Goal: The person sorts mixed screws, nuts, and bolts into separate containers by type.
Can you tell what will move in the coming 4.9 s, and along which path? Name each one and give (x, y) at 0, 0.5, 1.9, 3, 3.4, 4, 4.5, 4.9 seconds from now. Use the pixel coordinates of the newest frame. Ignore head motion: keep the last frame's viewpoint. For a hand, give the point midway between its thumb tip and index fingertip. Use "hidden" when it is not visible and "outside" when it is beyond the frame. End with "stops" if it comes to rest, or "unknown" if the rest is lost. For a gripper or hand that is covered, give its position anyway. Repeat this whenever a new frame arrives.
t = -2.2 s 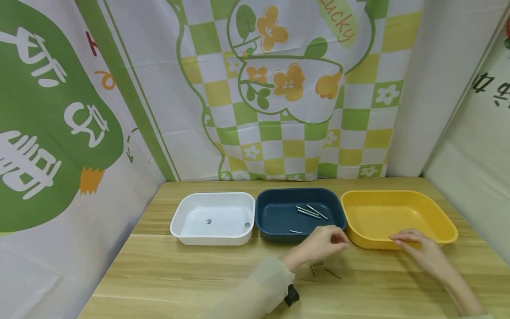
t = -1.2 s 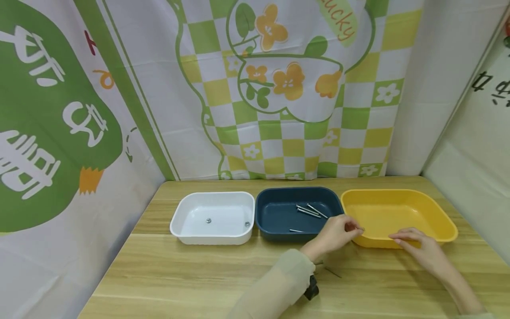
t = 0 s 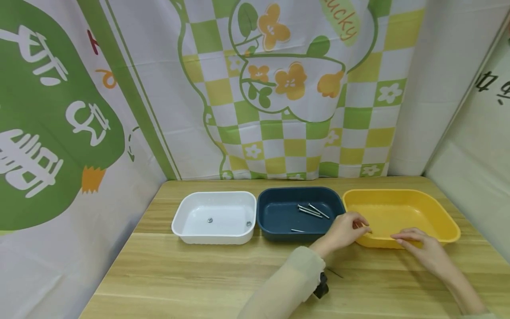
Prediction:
small brass screw: (370, 231) (352, 217) stops
left hand: (371, 227) (366, 231) (342, 253) (320, 263) (318, 265) (318, 267) stops

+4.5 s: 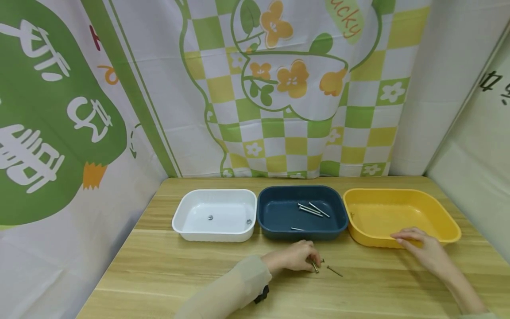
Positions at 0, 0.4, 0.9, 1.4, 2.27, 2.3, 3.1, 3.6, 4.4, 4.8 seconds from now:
brass screw: (315, 267) (315, 267) (316, 268) (319, 266) (328, 259) (329, 259) (342, 251) (351, 247) (363, 237) (366, 230)
left hand: (318, 267) (319, 269) (318, 266) (320, 263) (331, 257) (332, 256) (346, 250) (354, 246) (365, 237) (369, 229)

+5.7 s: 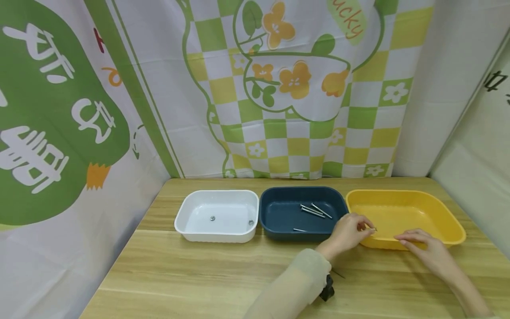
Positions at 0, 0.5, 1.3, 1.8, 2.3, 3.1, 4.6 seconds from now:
left hand: (376, 229) (376, 232) (372, 243) (364, 251) (355, 257) (344, 265) (339, 274)

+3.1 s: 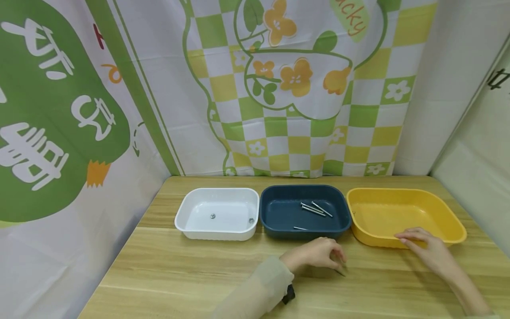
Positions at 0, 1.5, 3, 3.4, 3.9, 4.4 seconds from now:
long dark screw: (339, 271) (339, 271) (341, 272) (347, 269) (351, 259) (356, 252)
left hand: (345, 263) (339, 272) (340, 271) (346, 266) (350, 255) (356, 250)

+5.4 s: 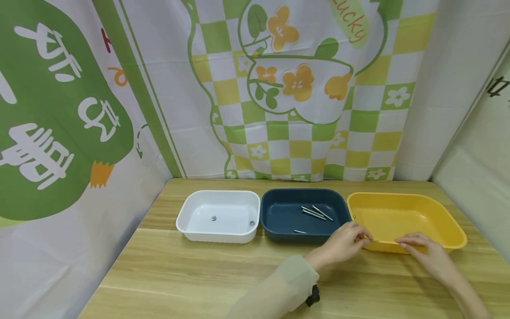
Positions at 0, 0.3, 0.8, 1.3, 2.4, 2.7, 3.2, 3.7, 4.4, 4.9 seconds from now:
long dark screw: (374, 240) (377, 236) (380, 234) (381, 235) (357, 214) stops
left hand: (372, 239) (374, 236) (378, 234) (380, 235) (372, 244) (365, 248) (353, 252) (341, 259) (330, 262) (327, 265)

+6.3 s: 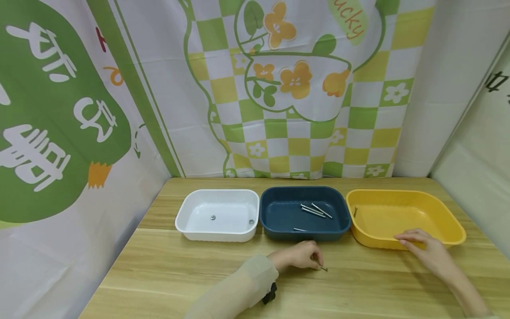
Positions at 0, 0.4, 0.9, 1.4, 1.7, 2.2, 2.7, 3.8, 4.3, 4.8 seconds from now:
short dark screw: (324, 268) (324, 269) (326, 266) (334, 262) (341, 256) (355, 244) (361, 235) (370, 228) (372, 227) hidden
left hand: (323, 266) (323, 266) (325, 262) (332, 258) (339, 253) (353, 243) (358, 234) (369, 228) stops

